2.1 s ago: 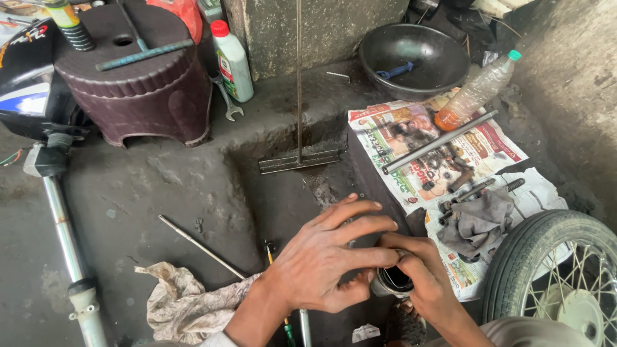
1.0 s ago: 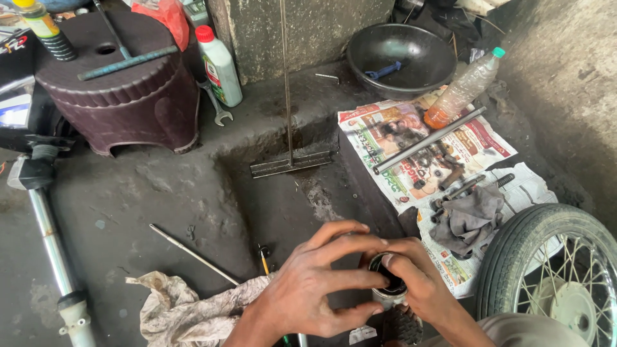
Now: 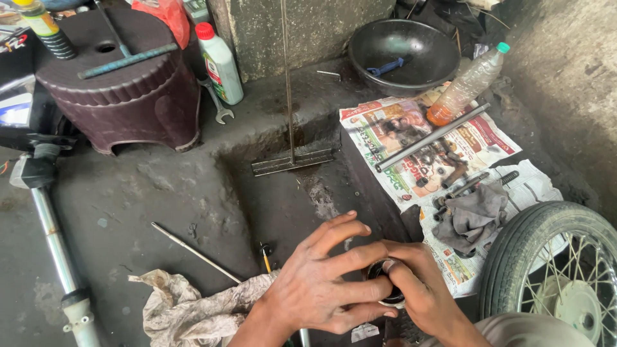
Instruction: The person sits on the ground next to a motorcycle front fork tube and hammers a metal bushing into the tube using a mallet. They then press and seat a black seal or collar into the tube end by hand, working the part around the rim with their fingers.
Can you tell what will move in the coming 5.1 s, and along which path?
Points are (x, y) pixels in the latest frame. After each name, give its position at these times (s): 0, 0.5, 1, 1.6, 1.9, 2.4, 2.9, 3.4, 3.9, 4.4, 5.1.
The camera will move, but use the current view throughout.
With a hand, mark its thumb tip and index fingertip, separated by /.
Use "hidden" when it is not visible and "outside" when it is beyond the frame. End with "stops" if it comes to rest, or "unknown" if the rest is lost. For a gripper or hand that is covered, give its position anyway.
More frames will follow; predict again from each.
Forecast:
metal fork tube with black seal: (388, 283) (394, 283) (398, 284) (405, 282) (418, 286) (413, 281) (409, 281) stops
left hand: (388, 314)/(378, 290) (394, 312)/(382, 287) (389, 317)/(393, 299) (395, 308)/(384, 282) (401, 319)/(397, 282) (402, 313)/(394, 282) (401, 312)/(391, 287) (407, 313)/(394, 276) (405, 315)/(398, 278) (404, 315)/(401, 283) (401, 314)/(405, 300)
right hand: (393, 263)/(374, 261) (403, 265)/(390, 258) (402, 268)/(399, 254) (411, 271)/(387, 271) (440, 267)/(399, 270) (419, 267)/(393, 265) (412, 265)/(390, 270) (411, 271)/(391, 274) (406, 266)/(394, 271) (407, 260)/(391, 266) (427, 257)/(392, 261)

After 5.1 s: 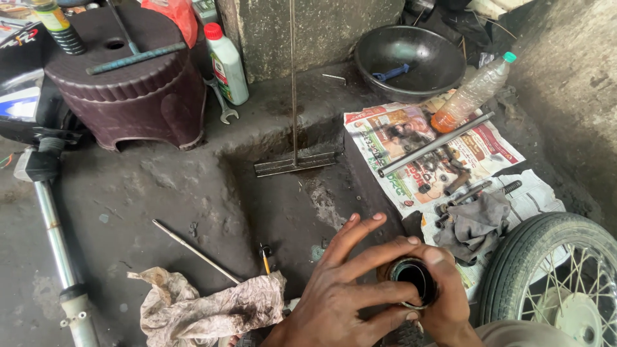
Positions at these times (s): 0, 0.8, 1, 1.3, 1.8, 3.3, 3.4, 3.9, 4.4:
metal fork tube with black seal: (412, 282) (407, 281) (412, 287) (417, 286) (417, 288) (427, 289) (428, 289) (436, 293) (422, 283)
left hand: (405, 315)/(409, 301) (403, 311)/(403, 279) (412, 310)/(400, 273) (422, 316)/(401, 271) (423, 317)/(402, 272) (416, 318)/(432, 306) (416, 315)/(433, 305) (417, 316)/(430, 303) (404, 268)/(389, 229)
right hand: (432, 260)/(396, 263) (466, 254)/(383, 264) (471, 250)/(382, 260) (460, 249)/(389, 263) (419, 283)/(403, 268) (420, 269)/(435, 274) (420, 270)/(437, 274) (444, 271)/(416, 263) (431, 274)/(401, 260)

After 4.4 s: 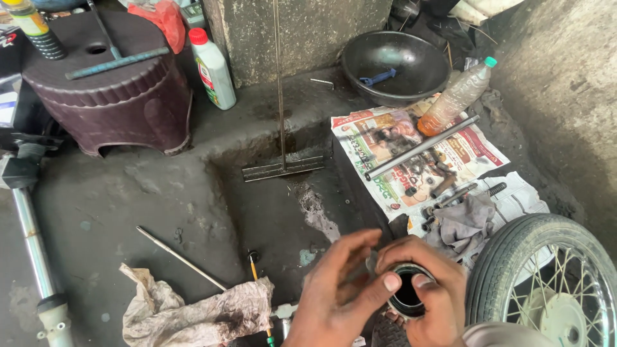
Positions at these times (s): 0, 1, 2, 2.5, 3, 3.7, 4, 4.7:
metal fork tube with black seal: (409, 290) (397, 292) (384, 300) (388, 297) (416, 299) (412, 284) (395, 278) (343, 244)
left hand: (391, 275)/(377, 234) (386, 299)/(398, 239) (388, 323)/(380, 262) (392, 305)/(378, 250) (427, 307)/(391, 256) (414, 295)/(397, 250) (394, 281)/(393, 249) (348, 251)/(349, 217)
right hand: (417, 280)/(389, 267) (407, 281)/(391, 258) (391, 293)/(374, 278) (402, 282)/(376, 275) (473, 262)/(393, 288) (462, 255)/(391, 268) (434, 246)/(381, 262) (364, 247)/(354, 228)

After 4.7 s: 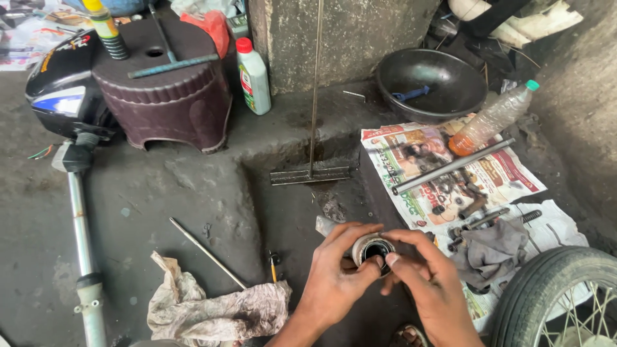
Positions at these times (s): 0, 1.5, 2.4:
left hand: (377, 261)/(379, 228) (374, 242)/(379, 222) (362, 238)/(370, 220)
right hand: (392, 259)/(382, 240) (389, 248)/(376, 233) (380, 239)/(374, 231)

